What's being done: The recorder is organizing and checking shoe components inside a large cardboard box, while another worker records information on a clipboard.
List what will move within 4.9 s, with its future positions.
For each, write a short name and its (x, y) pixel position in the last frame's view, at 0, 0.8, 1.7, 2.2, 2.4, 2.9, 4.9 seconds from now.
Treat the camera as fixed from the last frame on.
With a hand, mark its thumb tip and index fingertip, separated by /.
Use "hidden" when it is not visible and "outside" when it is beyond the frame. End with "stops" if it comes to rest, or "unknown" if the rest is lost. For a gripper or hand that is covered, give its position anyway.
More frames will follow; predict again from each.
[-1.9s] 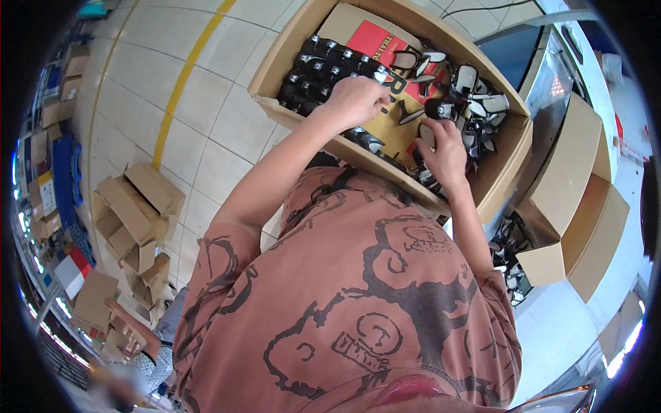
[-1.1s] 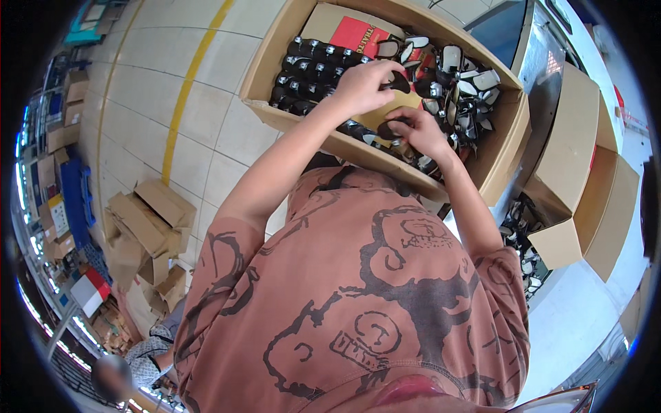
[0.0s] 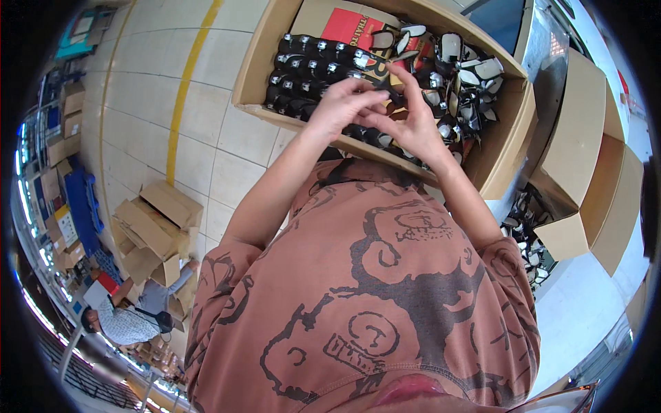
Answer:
left hand: (384, 93)/(377, 95) (390, 144)/(391, 135) (391, 128)/(397, 123) (396, 122)/(385, 124) (399, 116)/(398, 107) (390, 124)/(390, 115) (313, 135)/(305, 129)
right hand: (379, 114)/(387, 80) (411, 140)/(401, 130) (403, 135)/(400, 128) (417, 110)/(415, 109) (417, 111)/(415, 110) (417, 105)/(416, 106) (421, 85)/(417, 68)

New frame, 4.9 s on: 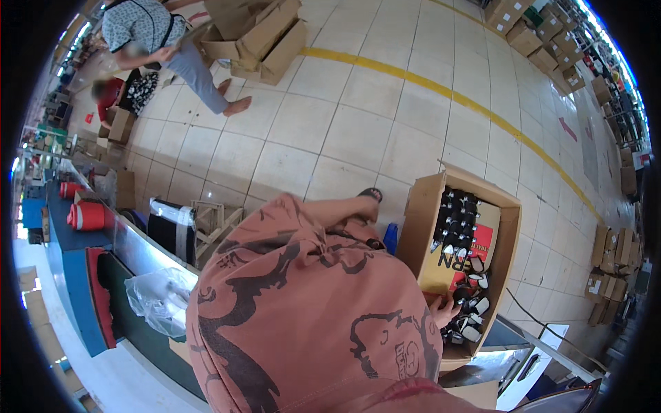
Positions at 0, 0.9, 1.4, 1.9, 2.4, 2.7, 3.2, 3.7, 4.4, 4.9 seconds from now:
left hand: (377, 213)/(381, 205) (351, 213)/(354, 209) (348, 213)/(350, 210) (349, 215)/(351, 210) (348, 213)/(351, 210) (348, 214)/(351, 210) (348, 213)/(349, 210) (351, 207)/(352, 203) (404, 144)/(408, 136) (425, 243)/(439, 228)
right hand: (440, 301)/(451, 296) (440, 305)/(448, 302) (440, 305)/(448, 301) (440, 305)/(447, 302) (441, 305)/(448, 301) (441, 305)/(448, 302) (436, 303)/(450, 299) (402, 316)/(420, 304) (430, 331)/(447, 328) (422, 305)/(422, 306)

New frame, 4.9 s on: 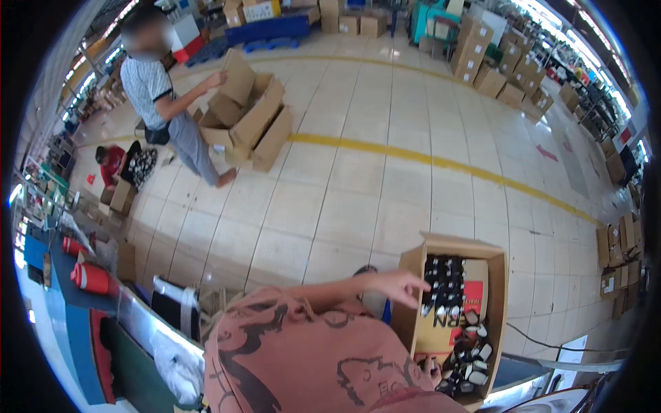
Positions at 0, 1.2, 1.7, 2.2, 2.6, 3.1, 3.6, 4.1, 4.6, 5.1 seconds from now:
black shoe heel piece: hidden (422, 351) (422, 343) (422, 338) (422, 353) (408, 369) (408, 366) (408, 366) hidden hidden
black shoe heel piece: (472, 317) (472, 317) (472, 317) (472, 317) (472, 317) (472, 317) (472, 318) (449, 329) (432, 313) (435, 310)
black shoe heel piece: hidden hidden hidden (464, 333) (464, 333) (464, 333) (463, 337) (434, 349) (427, 329) (424, 323)
left hand: (415, 306)/(426, 289) (405, 311)/(423, 299) (404, 313)/(420, 303) (399, 301)/(416, 296) (405, 297)/(418, 294) (438, 296)/(444, 295) (466, 325)/(479, 316) (446, 328)/(451, 332) (415, 312)/(421, 317) (417, 307)/(425, 308)
right hand: (429, 361)/(429, 362) (416, 355)/(419, 350) (413, 346)/(417, 345) (416, 350)/(419, 345) (416, 362)/(418, 356) (401, 367)/(404, 367) (450, 340)/(452, 345) (429, 355)/(434, 356) (421, 335)/(422, 337) (414, 331)/(421, 321)

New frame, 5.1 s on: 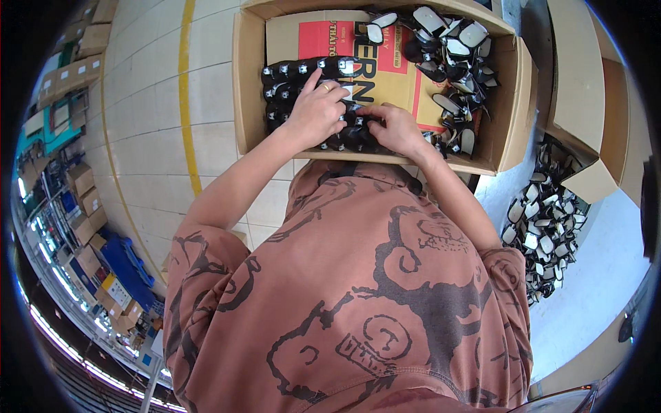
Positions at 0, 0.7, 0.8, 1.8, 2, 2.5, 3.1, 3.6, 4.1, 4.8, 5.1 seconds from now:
black shoe heel piece: (364, 118) (378, 116) (378, 116) hidden hidden hidden hidden hidden hidden hidden hidden
black shoe heel piece: hidden (436, 99) (409, 80) (372, 89) (363, 92) hidden hidden hidden hidden hidden hidden
black shoe heel piece: (383, 20) (383, 20) (383, 20) (363, 36) (362, 53) (370, 72) (344, 68) hidden hidden hidden hidden
black shoe heel piece: hidden hidden hidden hidden hidden (407, 70) (372, 89) (379, 97) hidden hidden hidden
black shoe heel piece: (374, 34) (374, 34) (374, 34) (374, 34) (374, 34) (374, 34) (374, 34) (374, 34) (376, 41) (365, 80) (361, 76)
left hand: (339, 126)/(342, 113) (348, 76)/(348, 64) (373, 26)/(363, 19) (354, 29)/(359, 17) (360, 43)/(364, 31) (370, 56)/(375, 49) (337, 60)/(338, 53) (379, 90)/(374, 84) (379, 87)/(376, 82) (365, 73)/(375, 51) (366, 78)/(372, 58)
right hand: (374, 127)/(362, 113) (447, 102)/(445, 91) (418, 91)/(414, 78) (371, 93)/(368, 82) (397, 56)/(389, 48) (413, 66)/(408, 62) (377, 89)/(380, 91) (398, 43)/(400, 27) (395, 41)/(395, 23) (395, 69)/(388, 58) (389, 70)/(382, 58)

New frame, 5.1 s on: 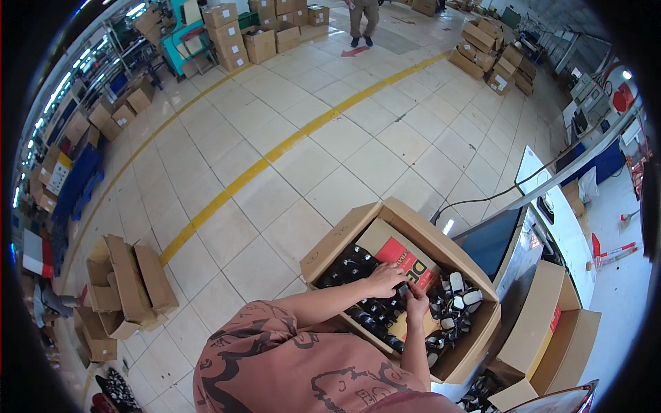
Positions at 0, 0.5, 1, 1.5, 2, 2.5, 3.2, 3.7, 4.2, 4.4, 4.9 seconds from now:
right hand: (406, 294)/(407, 284) (403, 294)/(408, 285) (403, 297)/(406, 282) (406, 294)/(408, 285) (409, 289)/(408, 285) (410, 288)/(407, 285) (409, 291)/(406, 289) (412, 292)/(409, 289) (442, 286)/(449, 276) (441, 288)/(451, 274) (463, 292)/(466, 285)

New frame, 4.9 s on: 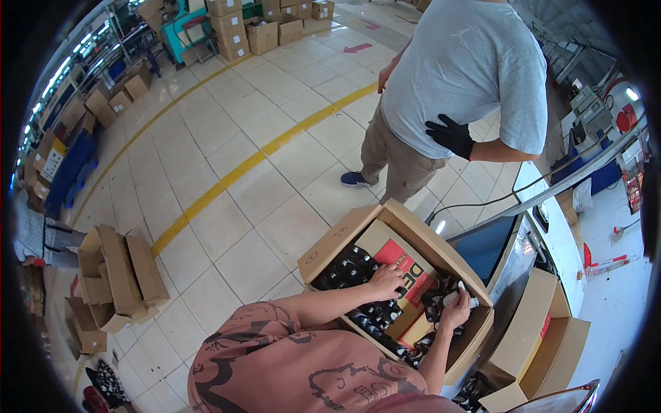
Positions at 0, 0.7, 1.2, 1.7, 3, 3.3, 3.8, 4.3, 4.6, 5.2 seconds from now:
black shoe heel piece: (450, 298) (431, 291) (409, 286) (399, 291) (404, 301) hidden hidden hidden hidden hidden
black shoe heel piece: hidden hidden hidden (430, 295) (422, 299) (415, 298) (410, 296) (411, 282) (409, 278) (410, 287)
left hand: (395, 298)/(400, 288) (396, 298)/(401, 288) (393, 290)/(397, 285) (386, 292)/(393, 283) (402, 303)/(414, 298) (400, 301)/(405, 298) (403, 298)/(405, 291) (404, 286)/(410, 281) (404, 284)/(409, 278) (402, 292)/(408, 285)
right hand: (458, 296)/(462, 289) (437, 296)/(439, 287) (415, 292)/(416, 279) (400, 301)/(403, 285) (419, 313)/(427, 303) (419, 302)/(424, 299) (417, 299)/(420, 300) (412, 289)/(418, 281) stops

